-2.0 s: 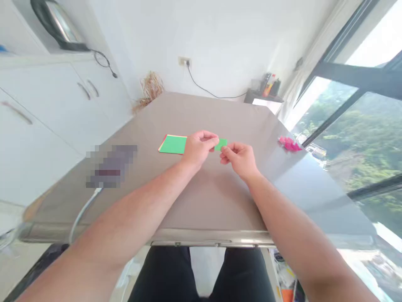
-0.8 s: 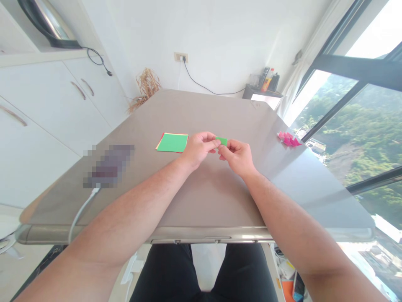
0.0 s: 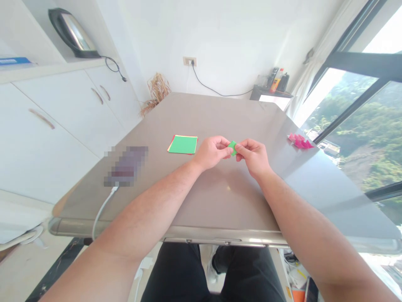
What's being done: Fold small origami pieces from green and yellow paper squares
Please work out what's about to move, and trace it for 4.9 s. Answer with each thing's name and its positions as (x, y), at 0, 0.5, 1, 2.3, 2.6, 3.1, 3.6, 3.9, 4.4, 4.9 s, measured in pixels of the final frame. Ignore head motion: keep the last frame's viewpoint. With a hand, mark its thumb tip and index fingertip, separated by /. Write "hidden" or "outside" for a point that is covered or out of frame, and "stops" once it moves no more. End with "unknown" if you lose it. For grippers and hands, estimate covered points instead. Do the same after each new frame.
left hand: (235, 149)/(232, 149) (234, 150)/(229, 142) (233, 147)/(230, 146) (231, 146)/(229, 142) (235, 148)/(231, 145) (238, 149)/(235, 142) (232, 149)/(234, 141) (232, 147)/(232, 141) stops

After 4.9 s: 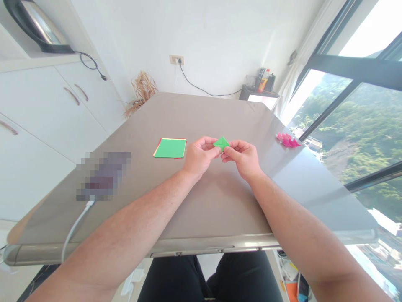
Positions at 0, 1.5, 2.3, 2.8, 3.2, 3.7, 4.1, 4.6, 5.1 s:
small folded green origami paper: (222, 143) (221, 145) (222, 146) (223, 148) (220, 148) (220, 152) (218, 150) (220, 152) (220, 147)
left hand: (223, 148)/(219, 143) (223, 149)/(221, 149) (220, 145)/(218, 150) (222, 148)/(219, 152) (216, 144)/(215, 150) (220, 150)/(216, 146) (220, 151)/(216, 149) (221, 154)/(217, 150) (219, 149)/(214, 146)

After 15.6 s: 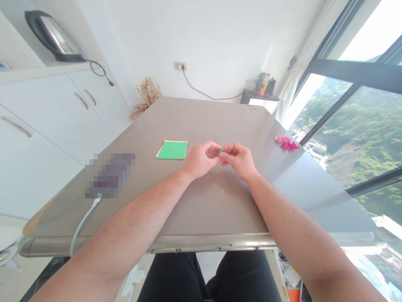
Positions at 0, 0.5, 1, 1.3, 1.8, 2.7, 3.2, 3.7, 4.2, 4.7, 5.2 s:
small folded green origami paper: (220, 151) (220, 151) (218, 151) (217, 153) (217, 151) (220, 152) (221, 150) (215, 145) stops
left hand: (225, 158)/(221, 153) (223, 157)/(219, 151) (221, 156)/(218, 149) (221, 155)/(216, 149) (216, 153)/(216, 149) (218, 156)/(220, 150) (221, 155)/(220, 149) (216, 149)/(213, 144) (216, 149)/(214, 144) (218, 150)/(214, 144) (214, 143)/(210, 145)
right hand: (219, 155)/(223, 153) (218, 155)/(222, 153) (221, 154)/(217, 149) (222, 155)/(217, 151) (221, 156)/(217, 152) (223, 154)/(221, 153) (223, 153)/(222, 152) (220, 155)/(213, 150) (219, 155)/(213, 149) (221, 151)/(216, 151) (218, 153)/(211, 150)

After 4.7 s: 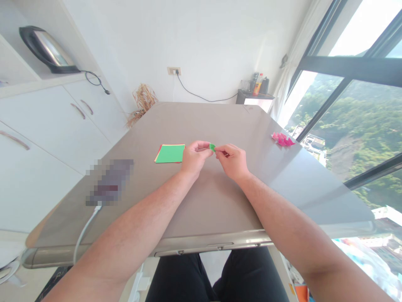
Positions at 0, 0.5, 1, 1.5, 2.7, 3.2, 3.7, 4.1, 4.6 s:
left hand: (215, 150)/(211, 145) (210, 144)/(207, 146) (211, 145)/(207, 146) (209, 145)/(205, 145) (209, 143)/(203, 139) (217, 147)/(210, 144) (217, 148)/(213, 144) (217, 146)/(213, 143) (216, 144)/(213, 142)
right hand: (218, 151)/(214, 152) (215, 154)/(208, 151) (214, 156)/(207, 150) (215, 157)/(208, 150) (213, 160)/(206, 145) (215, 152)/(213, 149) (215, 152)/(213, 153) (214, 151)/(214, 151) (214, 151)/(212, 148)

